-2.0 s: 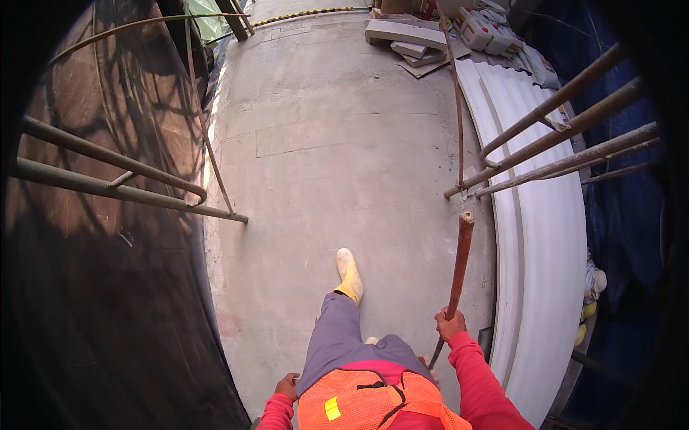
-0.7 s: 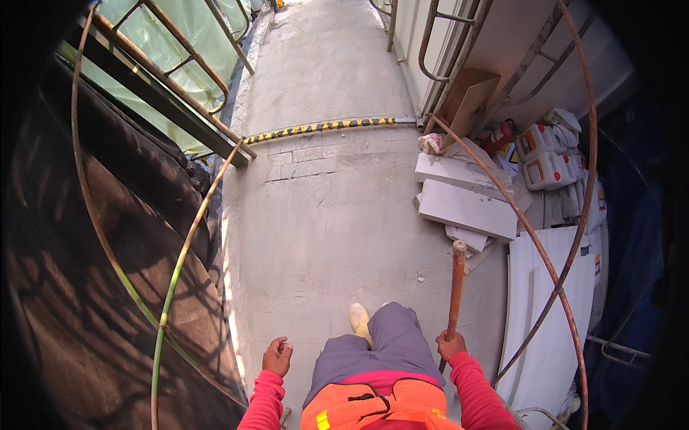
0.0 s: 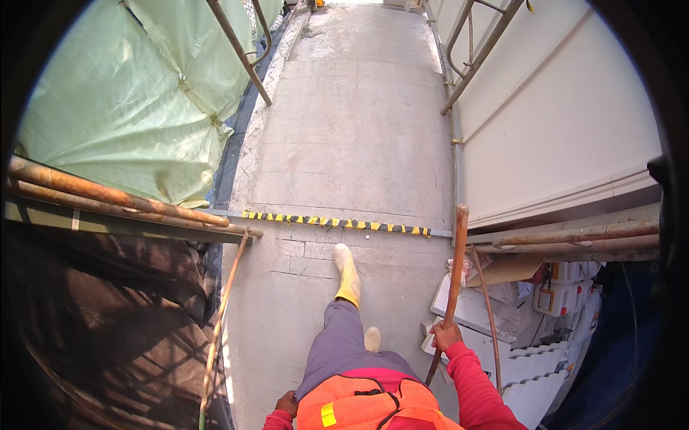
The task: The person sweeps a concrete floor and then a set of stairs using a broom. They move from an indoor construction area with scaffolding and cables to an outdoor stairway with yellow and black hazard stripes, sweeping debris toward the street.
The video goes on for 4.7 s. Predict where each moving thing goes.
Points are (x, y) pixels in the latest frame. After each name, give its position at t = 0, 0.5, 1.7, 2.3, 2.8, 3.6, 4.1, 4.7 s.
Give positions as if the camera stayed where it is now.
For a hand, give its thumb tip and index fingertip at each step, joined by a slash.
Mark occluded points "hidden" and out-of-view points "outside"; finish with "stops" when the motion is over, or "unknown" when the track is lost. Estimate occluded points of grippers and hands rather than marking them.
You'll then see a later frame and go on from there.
wooden-handled broom with pink head and orange bristles: (453, 296) (450, 183) outside outside outside outside outside outside
left hand: (299, 396)/(295, 388) (282, 183)/(278, 181) outside outside outside outside outside outside
right hand: (436, 329)/(433, 335) (432, 213)/(433, 222) outside outside outside outside outside outside

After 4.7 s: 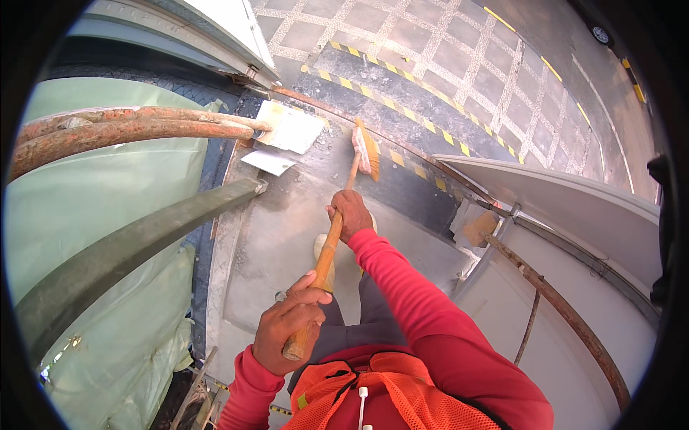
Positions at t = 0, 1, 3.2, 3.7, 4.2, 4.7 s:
wooden-handled broom with pink head and orange bristles: (333, 236) (357, 285) (387, 304) (402, 365) (381, 383) (429, 331)
left hand: (316, 324)/(321, 325) (349, 385)/(346, 384) (384, 407)/(389, 407) outside outside (414, 429)/(422, 424)
right hand: (328, 211)/(333, 209) (353, 261)/(355, 256) (368, 257)/(374, 252) (398, 324)/(401, 324) (379, 344)/(384, 347) (431, 290)/(430, 270)

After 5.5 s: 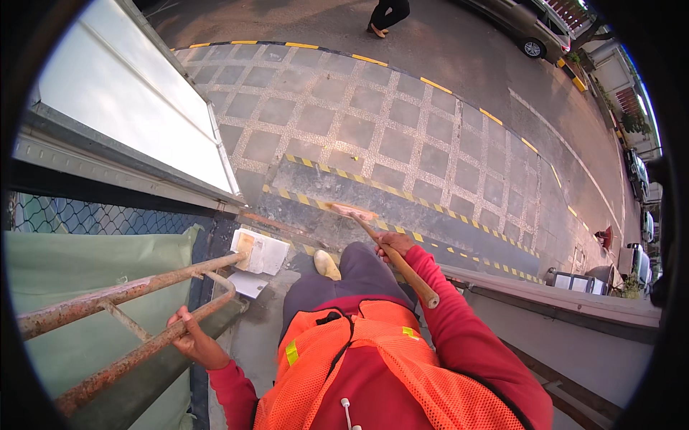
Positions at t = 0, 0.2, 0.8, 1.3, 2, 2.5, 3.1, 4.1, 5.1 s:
wooden-handled broom with pink head and orange bristles: (388, 248) (395, 220) (398, 150) (416, 119) (454, 152) (482, 166) (523, 213) (545, 299) (508, 262)
left hand: (184, 316)/(174, 312) (180, 325)/(181, 323) (264, 177)/(232, 174) (423, 112)/(422, 110) (429, 104)/(432, 100) (442, 108)/(441, 107) (523, 151)/(525, 153) (539, 194)/(539, 196) (552, 233)/(551, 234)
right hand: (380, 237)/(376, 235) (390, 212)/(386, 213) (401, 145)/(396, 148) (415, 126)/(409, 127) (451, 150)/(452, 153) (473, 163)/(476, 170) (512, 203)/(515, 212) (543, 296)/(544, 301) (511, 255)/(506, 263)

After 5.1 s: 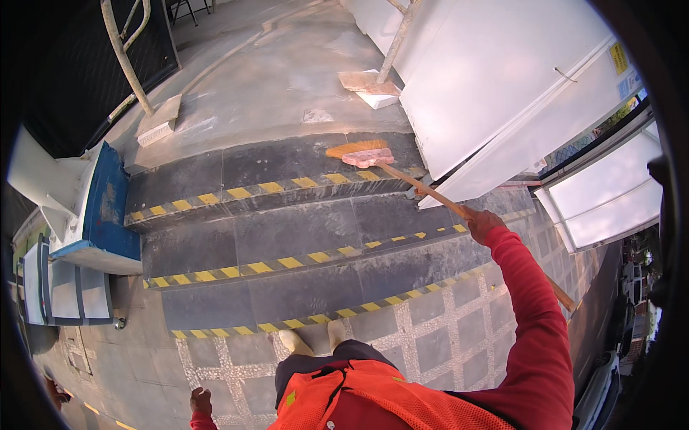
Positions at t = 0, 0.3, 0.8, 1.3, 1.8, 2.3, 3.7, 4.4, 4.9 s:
wooden-handled broom with pink head and orange bristles: (454, 207) (450, 196) (425, 244) (395, 232) (263, 283) (248, 247) (347, 301) (448, 285) (479, 290)
left hand: (208, 388)/(204, 384) (236, 369)/(231, 363) (256, 421)/(248, 421) (206, 407)/(197, 405) (229, 382)/(219, 378) outside (259, 383)/(245, 376) outside outside
right hand: (468, 216)/(462, 202) (465, 216)/(463, 200) (477, 298)/(471, 274) (443, 263)/(432, 240) (303, 291)/(282, 278) (277, 248)/(263, 238) (375, 310)/(360, 296) (469, 319)/(468, 303) (499, 327)/(499, 313)

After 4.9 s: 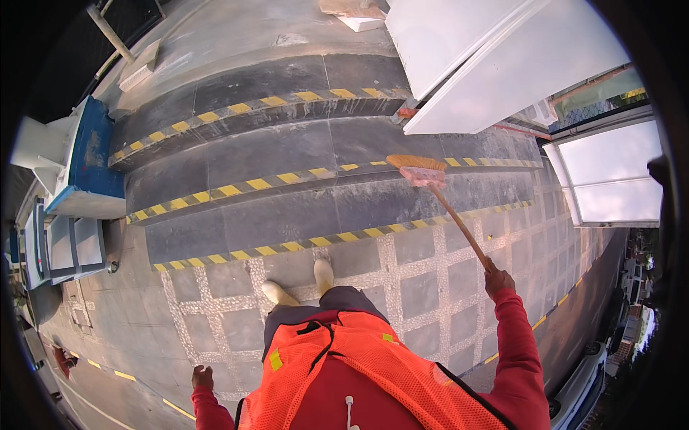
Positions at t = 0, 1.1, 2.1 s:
wooden-handled broom with pink head and orange bristles: (464, 228) (280, 242) (454, 247)
left hand: (211, 367)/(204, 365) (270, 415)/(267, 416) (272, 416)/(264, 414)
right hand: (484, 276)/(486, 259) (322, 251)/(307, 239) (481, 266)/(473, 252)

